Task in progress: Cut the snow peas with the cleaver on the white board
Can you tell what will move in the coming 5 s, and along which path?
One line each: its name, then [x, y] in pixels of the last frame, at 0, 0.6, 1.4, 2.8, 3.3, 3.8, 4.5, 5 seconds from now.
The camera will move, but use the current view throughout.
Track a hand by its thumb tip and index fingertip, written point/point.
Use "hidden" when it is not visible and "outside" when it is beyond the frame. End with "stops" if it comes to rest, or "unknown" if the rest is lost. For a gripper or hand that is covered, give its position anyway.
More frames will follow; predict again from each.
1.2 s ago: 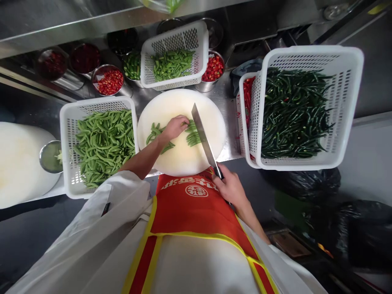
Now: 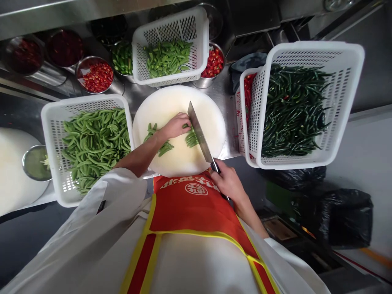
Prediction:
steel cleaver with black handle: [202, 139] [200, 137] [218, 147] [210, 144] [210, 146] [215, 142] [217, 145] [213, 150]
row of snow peas: [192, 135] [192, 136] [194, 129] [149, 59] hidden hidden hidden hidden
small pile of snow peas: [157, 139] [157, 139] [157, 139] [157, 139] [161, 139] [182, 124] [178, 127] [178, 131]
left hand: [189, 128]/[190, 129] [189, 127]/[190, 130] [202, 132]/[199, 119] [146, 23]/[150, 38] [164, 152]/[164, 130] [185, 128]/[184, 117] [178, 137]/[176, 129] [184, 146]/[184, 139]
right hand: [212, 171]/[208, 160] [207, 167]/[206, 164] [218, 170]/[221, 171] [211, 172]/[215, 171] [212, 175]/[216, 172] [220, 171]/[223, 169] [231, 176]/[231, 174] [228, 179]/[224, 175]

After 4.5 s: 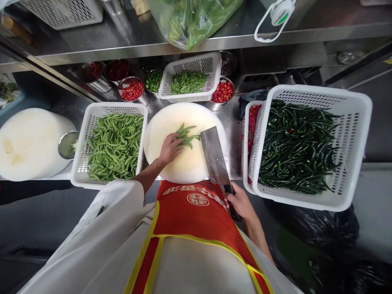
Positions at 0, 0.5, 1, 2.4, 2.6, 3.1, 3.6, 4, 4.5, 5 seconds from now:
steel cleaver with black handle: [216, 161] [211, 165] [211, 165] [211, 163] [211, 163] [209, 160] [204, 159] [200, 160] stops
small pile of snow peas: [184, 137] [183, 141] [183, 143] hidden [183, 146] [184, 148] [184, 149] [184, 153] [183, 154] [183, 156]
left hand: [182, 147]/[183, 140] [186, 156]/[188, 150] [182, 164]/[182, 160] unknown
right hand: [224, 194]/[225, 193] [221, 197]/[218, 192] [222, 198]/[219, 194] [221, 195]/[217, 190] [220, 195]/[217, 192] [219, 191]/[216, 189] [215, 190]/[210, 183] [213, 191]/[208, 185] [213, 193]/[208, 186] [210, 195]/[206, 186]

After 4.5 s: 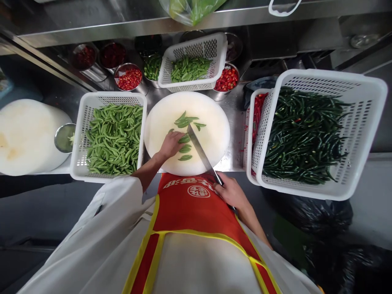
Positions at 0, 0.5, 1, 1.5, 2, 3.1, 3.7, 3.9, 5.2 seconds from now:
steel cleaver with black handle: [202, 152] [201, 153] [199, 155] [203, 155] [206, 155] [206, 156] [205, 157] [203, 157] [191, 154]
left hand: [183, 143]/[185, 136] [187, 161]/[188, 144] [186, 152]/[189, 143] [175, 136]/[174, 132] [186, 144]/[187, 143] [185, 127]/[189, 125] [188, 151]/[188, 145] [188, 152]/[189, 143] [186, 151]/[185, 149]
right hand: [216, 184]/[210, 178] [213, 187]/[208, 178] [208, 189]/[204, 180] [208, 188]/[206, 182] [210, 187]/[208, 180] [213, 188]/[211, 182] [212, 188]/[209, 184] [210, 190]/[206, 182] [197, 188]/[197, 186]

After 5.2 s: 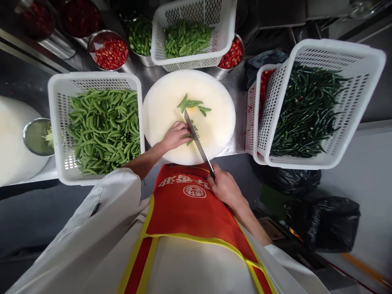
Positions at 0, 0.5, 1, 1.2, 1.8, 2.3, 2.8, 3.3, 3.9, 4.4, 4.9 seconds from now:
steel cleaver with black handle: [198, 142] [204, 142] [203, 148] [196, 143] [222, 110] [224, 139] [223, 136] [226, 139] [220, 136] [214, 126] [210, 123]
small pile of snow peas: [190, 133] [191, 132] [195, 130] [191, 122] [179, 26] hidden hidden hidden hidden hidden hidden
few snow pea pods: [192, 105] [192, 105] [192, 105] [192, 105] [192, 105] [198, 105] [207, 105] [202, 116] [200, 113] [199, 110] [198, 110]
left hand: [192, 139]/[190, 137] [191, 136]/[188, 133] [203, 133]/[199, 124] [199, 123]/[197, 117] [191, 12]/[187, 26] [196, 107]/[197, 104] [210, 102]/[212, 103] [196, 123]/[207, 114] [200, 120]/[203, 111] [187, 93]/[191, 95] [189, 92]/[194, 98]
right hand: [210, 175]/[209, 173] [209, 172]/[210, 172] [206, 176]/[208, 176] [200, 171]/[202, 169] [222, 148]/[224, 147] [223, 168]/[225, 168] [220, 167]/[223, 166] [223, 169]/[226, 169] [224, 168]/[221, 166] [218, 157]/[214, 151] [217, 155]/[213, 151]

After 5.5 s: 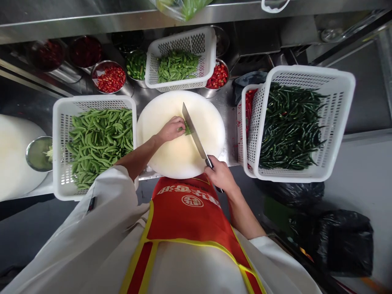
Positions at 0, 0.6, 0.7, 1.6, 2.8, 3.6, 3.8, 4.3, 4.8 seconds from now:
steel cleaver with black handle: [196, 137] [193, 135] [201, 134] [207, 123] [206, 149] [206, 149] [206, 149] [205, 148] [213, 142]
few snow pea pods: [187, 128] [186, 129] [187, 126] [189, 64] hidden hidden hidden hidden hidden
handful of whole snow peas: hidden hidden hidden hidden [91, 130] [80, 125] [64, 126] [126, 122] [175, 135]
left hand: [184, 131]/[184, 131] [185, 133]/[185, 131] [185, 130]/[186, 127] [191, 39]/[192, 60] [107, 125]/[93, 118] [90, 126]/[81, 117] [70, 125]/[64, 117] [130, 119]/[132, 106] [170, 136]/[171, 123]
right hand: [208, 167]/[203, 162] [203, 161]/[201, 159] [208, 165]/[207, 163] [207, 156]/[211, 156] [205, 175]/[210, 177] [205, 175]/[208, 178] [205, 175]/[209, 176] [206, 174]/[210, 174] [216, 170]/[218, 170]

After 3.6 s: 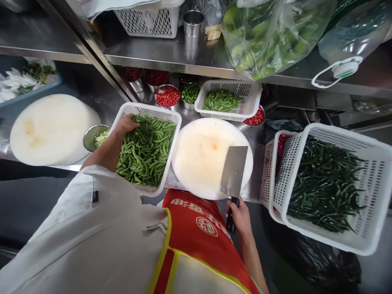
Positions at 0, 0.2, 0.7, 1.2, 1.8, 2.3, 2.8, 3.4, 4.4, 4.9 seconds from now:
steel cleaver with black handle: [234, 176] [234, 175] [234, 174] [242, 171] [242, 167] [242, 166] [241, 165] [241, 166] [241, 162] [244, 162]
handful of whole snow peas: [132, 123] [125, 121] [174, 131] [206, 154] [204, 153] [205, 155] [205, 156] stops
left hand: [139, 126]/[135, 117] [131, 121]/[128, 114] [179, 131]/[182, 120] [202, 153]/[205, 142] [209, 155]/[202, 142] [218, 160]/[221, 152] [219, 152]/[212, 152] [219, 158]/[217, 153] [219, 155]/[222, 150] [223, 152]/[226, 146]
right hand: [228, 201]/[230, 205] [228, 201]/[231, 204] [230, 201]/[233, 202] [241, 200]/[243, 200] [241, 195]/[242, 195] [242, 195]/[243, 195] [241, 195]/[243, 194] [241, 195]/[243, 194] [247, 193]/[240, 186] [247, 192]/[241, 183]

